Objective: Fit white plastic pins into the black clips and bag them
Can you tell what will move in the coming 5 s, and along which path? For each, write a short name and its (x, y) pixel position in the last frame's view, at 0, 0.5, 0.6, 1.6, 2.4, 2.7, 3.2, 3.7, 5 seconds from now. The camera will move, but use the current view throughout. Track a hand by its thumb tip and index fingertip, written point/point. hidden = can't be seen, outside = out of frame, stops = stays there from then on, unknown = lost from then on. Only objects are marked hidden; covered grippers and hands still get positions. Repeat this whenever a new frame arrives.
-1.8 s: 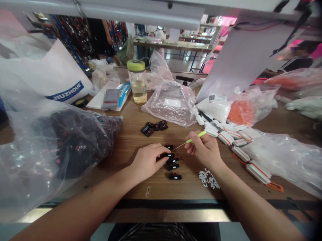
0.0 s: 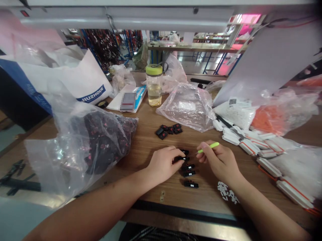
green-handled awl: (205, 149) (207, 149) (207, 150) (207, 151) (202, 155) (205, 154) (208, 153) (204, 153) (204, 154)
black clip: (188, 167) (188, 167) (188, 167) (188, 167) (185, 163) stops
right hand: (202, 144)/(198, 151) (203, 145)/(199, 152) (203, 145)/(199, 152) (203, 147)/(197, 153) (198, 150)/(197, 160) (200, 149)/(199, 159) (203, 147)/(199, 156) (199, 149)/(196, 157) (200, 148)/(197, 159)

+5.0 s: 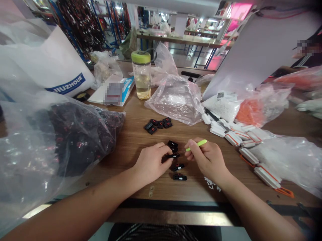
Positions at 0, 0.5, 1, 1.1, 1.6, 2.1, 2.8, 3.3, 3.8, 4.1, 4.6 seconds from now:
green-handled awl: (193, 147) (196, 151) (203, 144) (204, 145) (203, 155) (201, 157) (202, 157) (204, 158) (199, 159) (213, 155) (210, 158)
black clip: (178, 167) (178, 167) (177, 166) (177, 167) (177, 165) (177, 166) (177, 165) (177, 165) (177, 165) (171, 157) (172, 157)
left hand: (171, 158)/(171, 157) (171, 159)/(171, 157) (173, 169)/(173, 166) (176, 173)/(177, 168) (175, 168)/(178, 165) (174, 168)/(177, 166) (174, 168)/(177, 166) (175, 168)/(177, 166) (174, 169)/(176, 167) (169, 161)/(171, 157) (179, 179)/(180, 177)
right hand: (189, 142)/(186, 152) (191, 147)/(187, 154) (198, 138)/(194, 149) (200, 137)/(195, 149) (198, 147)/(194, 157) (196, 151)/(192, 161) (198, 152)/(192, 161) (200, 151)/(194, 161) (192, 156)/(190, 164) (208, 150)/(199, 156) (207, 150)/(200, 162)

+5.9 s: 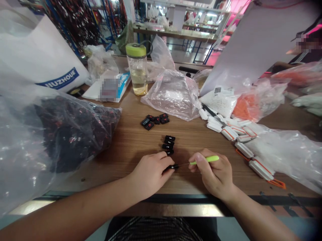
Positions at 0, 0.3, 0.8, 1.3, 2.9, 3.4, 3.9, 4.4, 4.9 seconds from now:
green-handled awl: (201, 161) (198, 161) (195, 163) (222, 132) (218, 129) (216, 129) (202, 137) (201, 151) (204, 151)
black clip: (173, 167) (173, 166) (172, 167) (169, 160) hidden hidden hidden hidden hidden
black clip: (149, 125) (149, 125) (149, 125) (149, 125) (149, 125) (149, 125) (149, 125) (180, 154) (183, 162)
black clip: (145, 122) (145, 122) (145, 122) (145, 122) hidden hidden (144, 132) (155, 141) (155, 141)
left hand: (172, 169)/(173, 167) (172, 169)/(174, 168) (172, 169)/(174, 168) (171, 163)/(173, 151) (63, 98)/(45, 80) (148, 133)/(158, 126) (140, 135)/(149, 129) (177, 161)/(182, 149) (182, 161)/(182, 152)
right hand: (196, 157)/(190, 165) (192, 158)/(188, 166) (189, 159)/(186, 168) (221, 123)/(215, 132) (219, 122)/(214, 129) (211, 125)/(207, 127) (207, 134)/(203, 133) (197, 154)/(194, 142) (183, 162)/(179, 160)

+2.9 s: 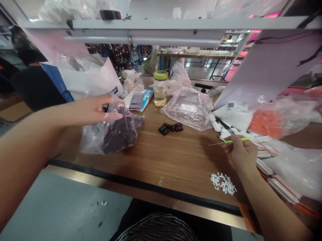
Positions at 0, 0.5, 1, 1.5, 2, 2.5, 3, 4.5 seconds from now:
green-handled awl: (231, 141) (229, 141) (215, 148) (212, 160) (215, 160) stops
black clip: (166, 130) (166, 130) (166, 130) (191, 156) (193, 163) (186, 169) (186, 167) (184, 166)
black clip: hidden hidden (161, 136) (170, 145) stops
left hand: (120, 107)/(110, 97) (165, 136)/(173, 132) (157, 139)/(166, 135) (188, 161)/(193, 153) (192, 162)/(193, 156) (187, 171)/(193, 166) (184, 170)/(186, 166) (184, 170)/(184, 169)
right hand: (230, 134)/(225, 140) (222, 136)/(219, 138) (219, 145)/(215, 144) (206, 159)/(204, 149) (193, 164)/(190, 162) (230, 173)/(227, 175) (237, 178)/(232, 179) (191, 167)/(192, 172)

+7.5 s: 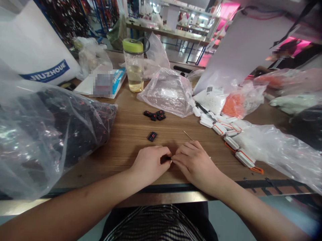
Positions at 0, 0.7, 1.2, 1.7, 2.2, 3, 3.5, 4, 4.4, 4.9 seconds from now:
black clip: (152, 136) (152, 136) (152, 136) (157, 139) (167, 143) (165, 144) (165, 144) (166, 144) (167, 145) (169, 147)
left hand: (169, 160)/(170, 160) (169, 162)/(170, 161) (157, 136)/(155, 131) (157, 142)/(159, 138) (163, 145)/(166, 143) (164, 147)/(166, 146) (164, 147)/(167, 144) (164, 147)/(166, 145) (164, 147)/(166, 145) (166, 150)/(168, 148)
right hand: (175, 158)/(173, 163) (176, 162)/(172, 163) (215, 157)/(212, 159) (211, 159)/(210, 163) (175, 142)/(174, 145) (171, 143)/(170, 146) (172, 146)/(168, 148) (212, 151)/(210, 154) (207, 155)/(206, 158) (188, 148)/(188, 152)

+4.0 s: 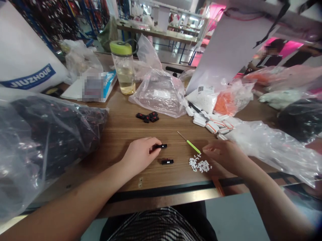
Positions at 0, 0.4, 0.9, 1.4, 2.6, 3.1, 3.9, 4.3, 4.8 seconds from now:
black clip: (160, 146) (161, 146) (163, 149) (160, 150) (164, 152) stops
black clip: (154, 118) (154, 118) (154, 118) (154, 118) (156, 123) (155, 137) (155, 138) (154, 139) (156, 141)
left hand: (158, 148)/(160, 146) (158, 149)/(160, 146) (160, 152)/(162, 149) (159, 152)/(162, 151) (153, 141)/(157, 141) (152, 141)/(155, 138) (156, 141)/(160, 135) (155, 141)/(158, 138) (156, 143)/(159, 140)
right hand: (206, 150)/(204, 152) (201, 154)/(201, 156) (181, 149)/(181, 153) (166, 150)/(167, 152) (159, 125)/(155, 123) (157, 137)/(154, 129) (162, 140)/(157, 136) (192, 144)/(189, 147) (206, 156)/(204, 161)

